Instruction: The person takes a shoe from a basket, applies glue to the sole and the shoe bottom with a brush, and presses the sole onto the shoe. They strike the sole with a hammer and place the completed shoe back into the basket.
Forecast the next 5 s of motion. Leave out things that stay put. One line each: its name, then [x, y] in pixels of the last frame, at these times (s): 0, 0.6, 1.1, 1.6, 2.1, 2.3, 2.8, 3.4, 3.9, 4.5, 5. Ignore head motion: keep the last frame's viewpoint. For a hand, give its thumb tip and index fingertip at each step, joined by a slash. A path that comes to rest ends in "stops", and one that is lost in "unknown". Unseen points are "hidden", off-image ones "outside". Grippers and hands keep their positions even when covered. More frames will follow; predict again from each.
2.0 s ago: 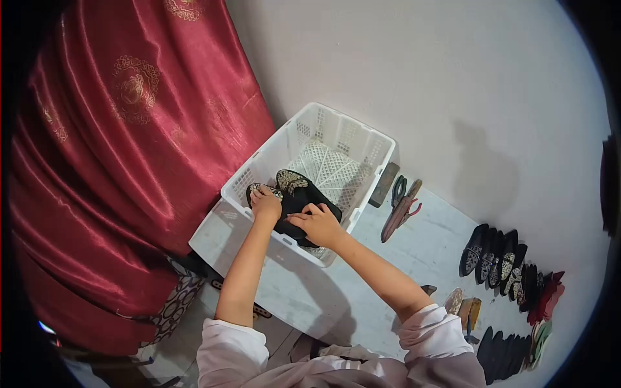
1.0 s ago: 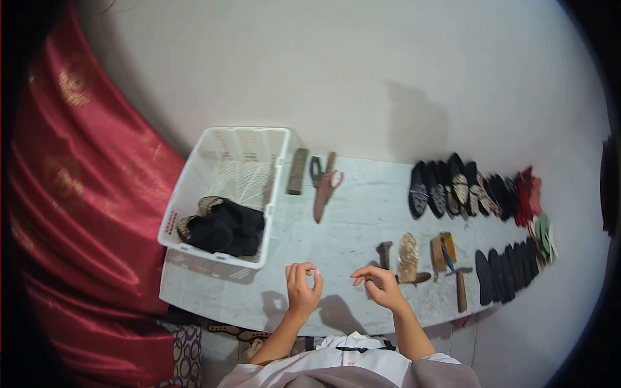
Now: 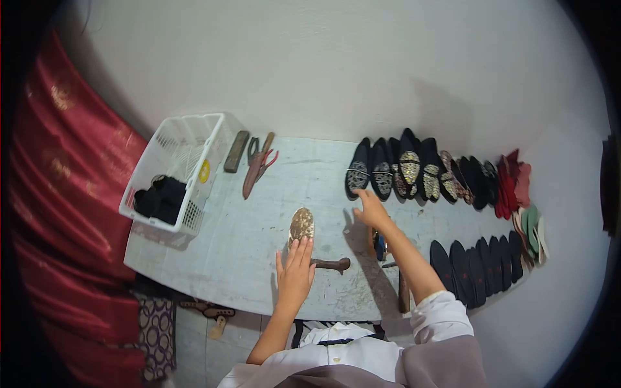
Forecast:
black loafer with exposed tan underside: [359, 169] [360, 162] [363, 144] [280, 213] [300, 249] [301, 243] [308, 260] [304, 258] [295, 259] [297, 259] [300, 258]
left hand: [315, 267]/[310, 242] [317, 267]/[309, 241] [318, 268]/[307, 240] [265, 213]/[274, 204] [270, 216]/[283, 217] [280, 201]/[294, 202] [284, 225]/[295, 225] [289, 256]/[295, 252] [271, 245]/[275, 237] [287, 240]/[283, 222] [295, 246]/[295, 234]
right hand: [356, 209]/[355, 191] [353, 190]/[356, 168] [415, 164]/[403, 161] [328, 239]/[320, 221] [301, 225]/[307, 215] [305, 220]/[318, 208] [310, 234]/[317, 233] [318, 252]/[313, 251] [282, 256]/[299, 231] [294, 259]/[303, 235] [303, 255]/[320, 232]

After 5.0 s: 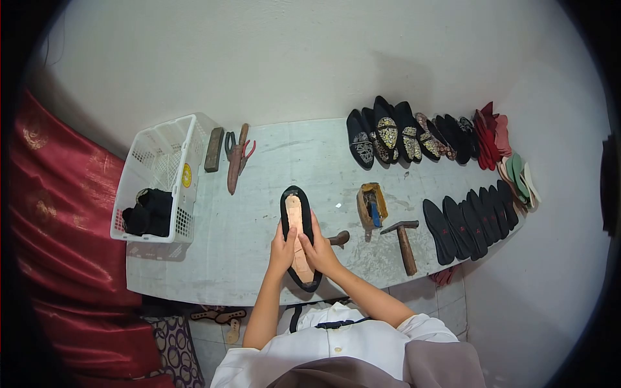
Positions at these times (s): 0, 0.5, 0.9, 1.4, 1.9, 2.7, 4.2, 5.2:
black loafer with exposed tan underside: [300, 239] [302, 240] [307, 232] [307, 232] [306, 234] [301, 216] stops
black rubber sole: [439, 232] [439, 232] [439, 232] [437, 229] [437, 230] [379, 201] [303, 243] [280, 243]
blue-handled glue brush: [374, 210] [374, 210] [374, 210] [374, 210] [374, 210] hidden [394, 188] [296, 262]
left hand: [292, 228]/[289, 216] [285, 229]/[279, 215] [325, 230]/[309, 208] [324, 230]/[314, 209] [323, 233]/[314, 211] [373, 235]/[352, 213] [280, 255]/[314, 234] [244, 251]/[288, 238]
right hand: [302, 235]/[314, 209] [331, 245]/[324, 238] [428, 230]/[431, 220] [436, 237]/[445, 223] [437, 237]/[447, 223] [388, 223]/[383, 221] [402, 194]/[401, 189] [314, 291]/[304, 286]

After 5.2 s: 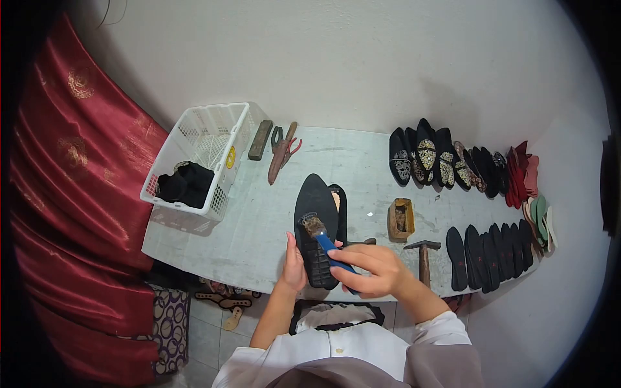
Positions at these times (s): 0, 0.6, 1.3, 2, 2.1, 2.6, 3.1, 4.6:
black rubber sole: [317, 231] [306, 237] [293, 231] [274, 226] [273, 226] [275, 225] [272, 225] [274, 238]
blue-handled glue brush: [330, 249] [299, 253] [308, 216] [265, 236] [265, 233] [257, 246] [270, 220] [290, 233]
left hand: [282, 231]/[325, 228] [265, 233]/[312, 234] [253, 228]/[302, 232] [234, 224]/[281, 227] [236, 223]/[282, 228] [238, 222]/[282, 227] [240, 224]/[285, 232] [243, 236]/[287, 247]
right hand: [346, 274]/[339, 266] [312, 284]/[308, 277] [316, 247]/[316, 237] [285, 270]/[275, 262] [288, 267]/[280, 257] [277, 278]/[271, 269] [290, 256]/[279, 246] [303, 251]/[299, 237]

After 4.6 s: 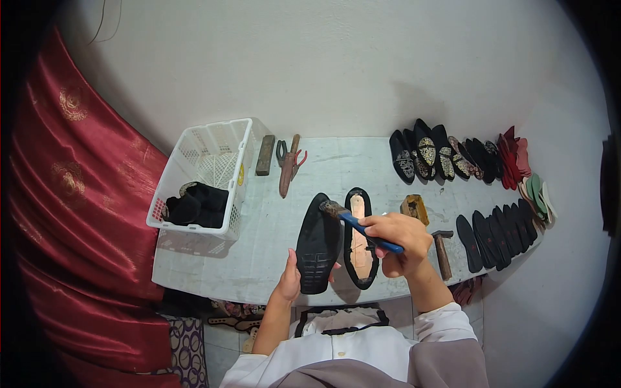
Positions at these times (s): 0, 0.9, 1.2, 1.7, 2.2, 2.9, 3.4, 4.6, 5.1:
blue-handled glue brush: [360, 226] [362, 229] [362, 227] [355, 222] [351, 217] [343, 217] [344, 217] [351, 231] [351, 233]
right hand: [369, 243]/[369, 229] [370, 234]/[376, 221] [371, 232]/[376, 218] [357, 238]/[367, 220] [351, 234]/[361, 217] [344, 234]/[352, 218] [346, 239]/[351, 221] [357, 262]/[361, 248] [361, 262]/[363, 250]

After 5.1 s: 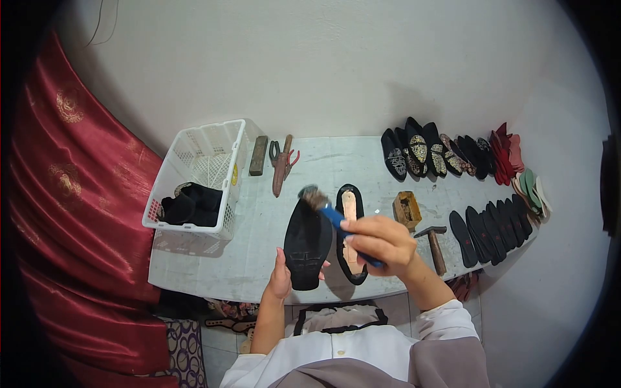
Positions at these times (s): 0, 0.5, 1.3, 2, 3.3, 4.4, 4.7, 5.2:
black rubber sole: [308, 240] [308, 240] [300, 234] [295, 228] [304, 230] [310, 232] [314, 231] [318, 235]
blue-handled glue brush: [340, 222] [345, 217] [329, 234] [326, 222] [315, 237] [336, 250] [340, 257] [368, 223]
left hand: [273, 245]/[316, 247] [275, 246]/[318, 248] [266, 238]/[310, 235] [263, 229]/[307, 234] [248, 238]/[300, 222] [255, 244]/[312, 230] [258, 241]/[315, 227] [265, 241]/[327, 238]
right hand: [350, 251]/[352, 238] [363, 241]/[356, 228] [338, 267]/[338, 256] [336, 253]/[334, 244] [327, 272]/[323, 267] [356, 271]/[354, 259] [360, 273]/[359, 261] [382, 243]/[383, 233]

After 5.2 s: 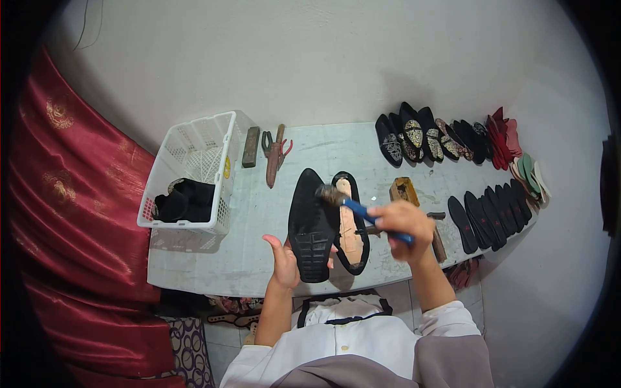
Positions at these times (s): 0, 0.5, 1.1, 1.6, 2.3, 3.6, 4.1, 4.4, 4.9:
black rubber sole: [311, 225] [307, 224] [293, 215] [279, 214] [283, 217] [291, 220] [283, 221] [284, 214] [275, 209]
blue-handled glue brush: [363, 211] [368, 215] [360, 214] [318, 242] [329, 245] [348, 229] [332, 258] [312, 248] [304, 245]
left hand: [257, 234]/[321, 229] [252, 242]/[319, 232] [244, 236]/[307, 216] [240, 226]/[287, 213] [245, 225]/[296, 222] [254, 227]/[303, 223] [249, 229]/[296, 223] [252, 227]/[303, 221] [245, 224]/[293, 210]
right hand: [379, 232]/[379, 221] [397, 238]/[389, 221] [379, 232]/[375, 218] [335, 264]/[330, 251] [352, 264]/[348, 252] [363, 251]/[362, 238] [351, 277]/[346, 265] [331, 277]/[326, 266] [322, 277]/[321, 259]

